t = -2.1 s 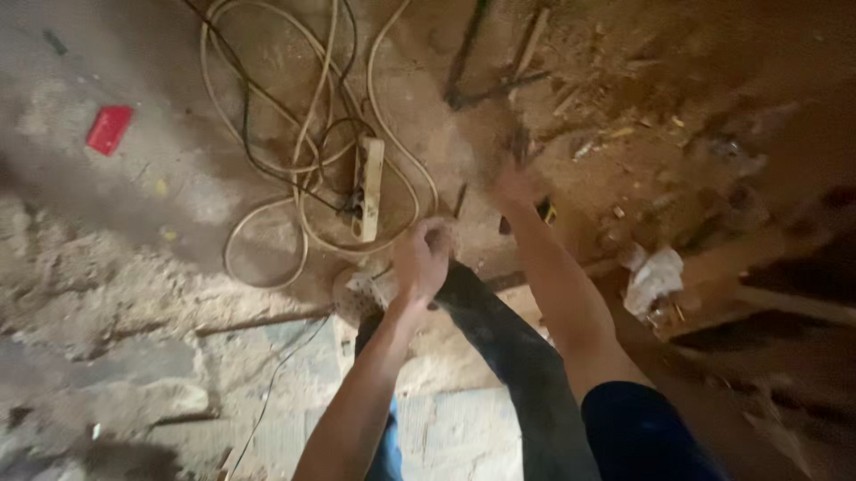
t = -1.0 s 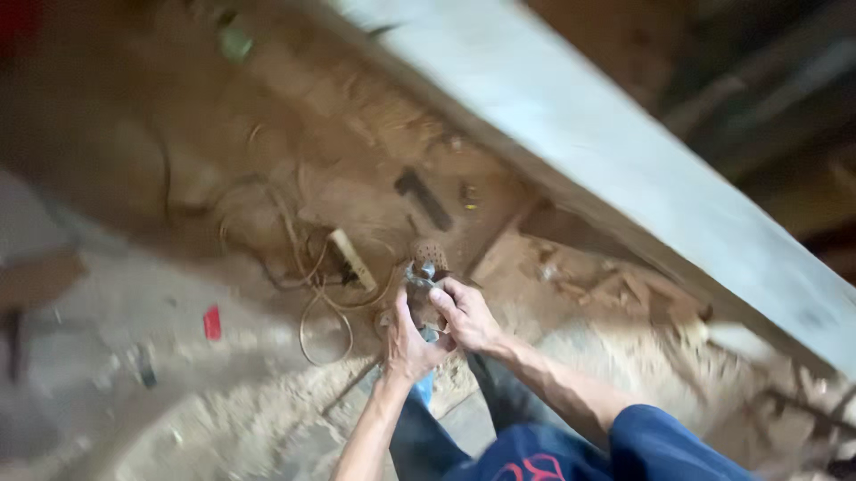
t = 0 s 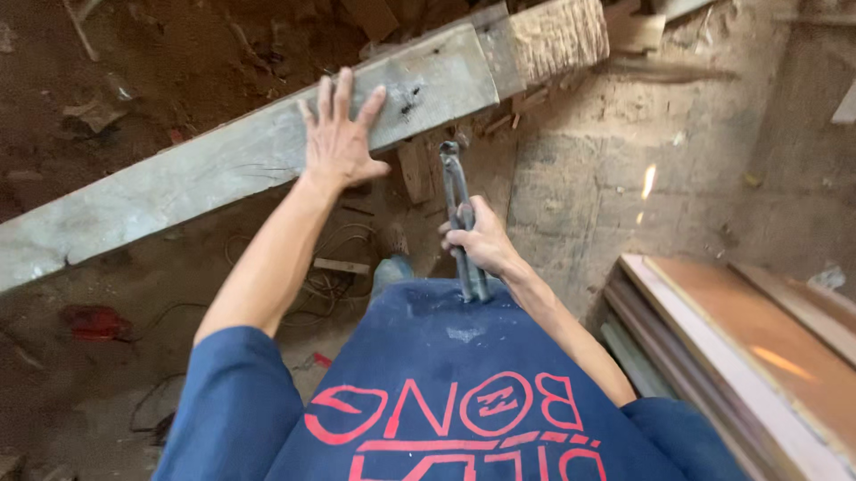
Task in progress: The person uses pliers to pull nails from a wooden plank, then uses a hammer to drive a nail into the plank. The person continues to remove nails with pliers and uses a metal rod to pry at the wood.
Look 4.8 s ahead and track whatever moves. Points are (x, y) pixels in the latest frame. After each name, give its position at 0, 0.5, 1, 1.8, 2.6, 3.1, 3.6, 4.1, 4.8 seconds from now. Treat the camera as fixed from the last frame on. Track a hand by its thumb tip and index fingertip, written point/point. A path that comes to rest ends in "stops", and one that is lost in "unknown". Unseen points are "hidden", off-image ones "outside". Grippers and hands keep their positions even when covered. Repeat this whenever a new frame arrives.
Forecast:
long metal pincer pliers: (463, 218) (431, 215) (474, 128) (500, 125) (451, 121) (447, 106) (407, 105) (517, 53) (568, 195)
long grey wooden plank: (241, 163) (241, 163) (240, 156) (253, 178) (214, 161) (238, 150) (221, 159) (281, 128) (316, 109)
left hand: (383, 167)/(375, 82) (339, 141)/(364, 111) (322, 152)/(357, 96) (337, 197)/(361, 129) (330, 143)/(323, 83) (353, 137)/(316, 79) (269, 164)/(208, 130) (349, 138)/(294, 100) (401, 108)/(370, 52)
right hand: (450, 234)/(454, 213) (428, 235)/(425, 207) (468, 112)/(499, 91) (469, 123)/(514, 98) (462, 125)/(471, 83) (433, 111)/(455, 98) (413, 98)/(424, 92) (517, 47)/(522, 48) (544, 194)/(553, 178)

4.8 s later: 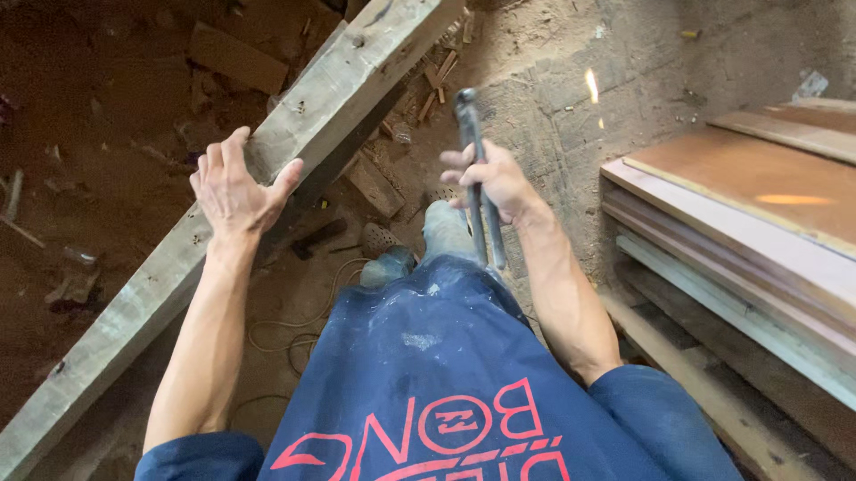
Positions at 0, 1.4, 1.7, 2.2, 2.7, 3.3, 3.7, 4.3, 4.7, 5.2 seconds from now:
long metal pincer pliers: (477, 176) (447, 48) outside outside outside outside outside (337, 1) (323, 5) outside
long grey wooden plank: (227, 207) (220, 209) (250, 185) (237, 193) (228, 206) stops
left hand: (299, 167)/(243, 134) (433, 113)/(394, 75) (369, 116)/(289, 70) (349, 45)/(327, 24) outside outside (357, 4)/outside (349, 22)/(354, 3) (346, 19)/(351, 3) (393, 9)/outside
right hand: (466, 178)/(467, 159) outside outside outside outside outside (397, 28)/outside (353, 64)/outside (326, 86)/outside (293, 47)/outside

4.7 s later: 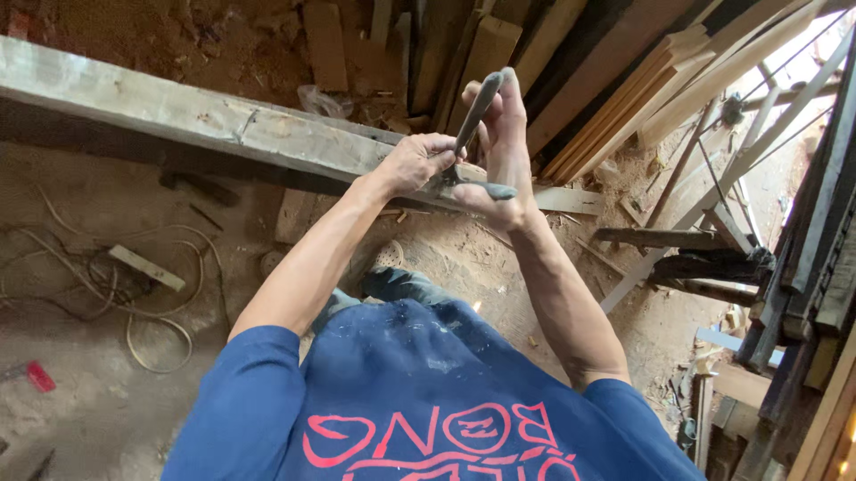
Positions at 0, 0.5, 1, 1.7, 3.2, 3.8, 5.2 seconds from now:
long metal pincer pliers: (469, 151) (476, 145) (477, 143) (513, 139) (504, 166) (509, 181) (469, 244)
long grey wooden plank: (254, 132) (254, 132) (254, 132) (279, 132) (306, 153) (362, 185) (370, 238)
left hand: (456, 156)/(466, 155) (477, 182)/(466, 140) (448, 189)/(445, 133) (375, 176)/(384, 152) (378, 191)/(388, 156) (444, 210)/(390, 206) (484, 243)/(431, 269)
right hand: (453, 194)/(501, 84) (460, 161)/(494, 79) (462, 172)/(495, 74) (490, 166)/(533, 82) (496, 193)/(493, 139) (489, 204)/(497, 153) (445, 254)/(457, 223)

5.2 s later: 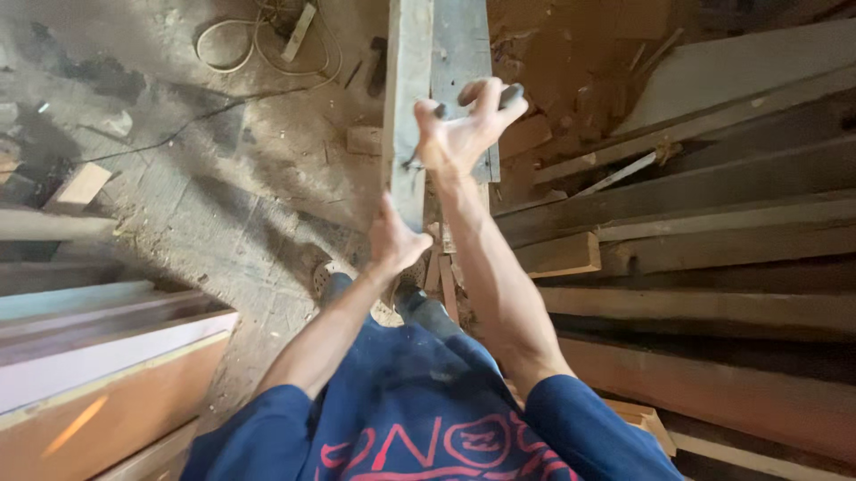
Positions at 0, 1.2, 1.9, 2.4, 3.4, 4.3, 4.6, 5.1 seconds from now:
long metal pincer pliers: (448, 124) (518, 115) (530, 133) (533, 140) (532, 106) (534, 95) (536, 92) (525, 61)
long grey wooden plank: (408, 100) (505, 90) stops
left hand: (421, 237)/(382, 192) (509, 151)/(508, 130) (543, 174)/(497, 167) (548, 193)/(540, 172) (533, 158)/(528, 103) (546, 143)/(536, 87) (545, 137)/(528, 104) (543, 94)/(524, 52)
right hand: (435, 100)/(468, 97) (496, 115)/(568, 28) (594, 39)/(581, 76) (574, 49)/(577, 85) (584, 40)/(548, 36) (540, 109)/(564, 51) (528, 114)/(555, 47) (526, 77)/(536, 46)

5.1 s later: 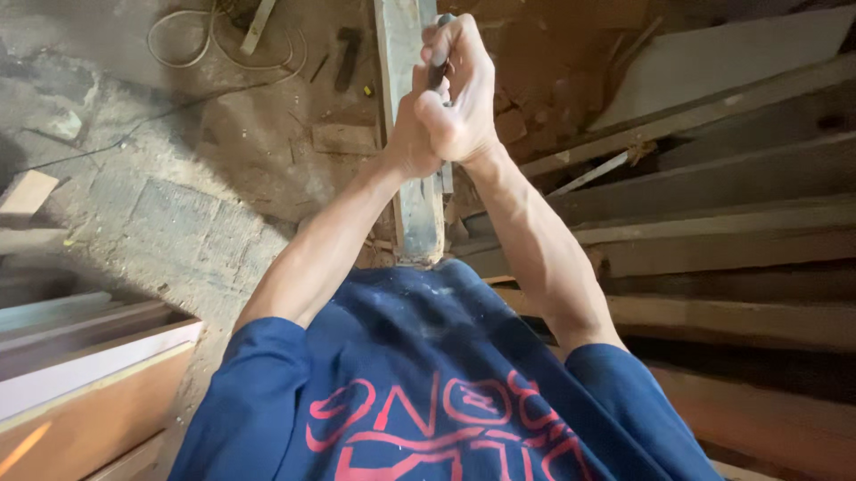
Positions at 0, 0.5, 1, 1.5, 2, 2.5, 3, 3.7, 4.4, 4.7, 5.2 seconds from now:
long metal pincer pliers: (437, 80) (424, 5) (410, 24) outside (418, 66) (405, 84) (402, 146) (419, 85) (414, 80) (414, 63) (415, 48)
long grey wooden plank: (405, 94) outside outside outside (371, 46) (373, 73) (382, 76) (382, 61) stops
left hand: (465, 115)/(444, 66) (446, 78)/(439, 54) (440, 81)/(421, 33) (454, 46)/outside (449, 106)/(429, 51) (436, 181)/(385, 133) (423, 203)/(372, 169) (438, 148)/(422, 44) (411, 97)/(427, 76) (441, 105)/(423, 69) (434, 61)/(443, 60)
right hand: (433, 101)/(440, 66) (404, 12)/outside (401, 31)/(412, 2) (413, 1)/outside (423, 67)/(433, 55) (394, 86)/(405, 28) (412, 161)/(413, 128) (423, 91)/outside (410, 92)/outside (399, 83)/outside (402, 51)/(416, 14)

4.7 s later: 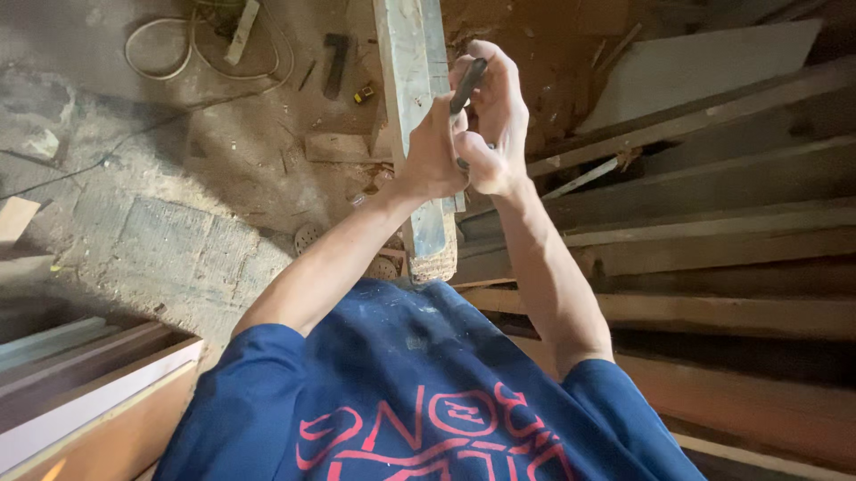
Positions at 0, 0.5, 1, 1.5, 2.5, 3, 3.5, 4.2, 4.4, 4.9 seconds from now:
long metal pincer pliers: (461, 111) (463, 98) (461, 80) (441, 19) outside outside (425, 6) outside outside outside
long grey wooden plank: (411, 94) (411, 94) (411, 94) (403, 23) outside (406, 27) (405, 58) (417, 51) (412, 2) (400, 12)
left hand: (478, 142)/(463, 111) (477, 107)/(482, 102) (495, 126)/(482, 108) (462, 61)/(452, 26) (486, 20)/outside (462, 13)/outside (461, 10)/outside (481, 28)/outside (491, 11)/outside outside
right hand: (460, 140)/(478, 49) (457, 106)/(472, 74) (451, 84)/(472, 79) (435, 8)/(449, 15) outside outside outside outside outside outside

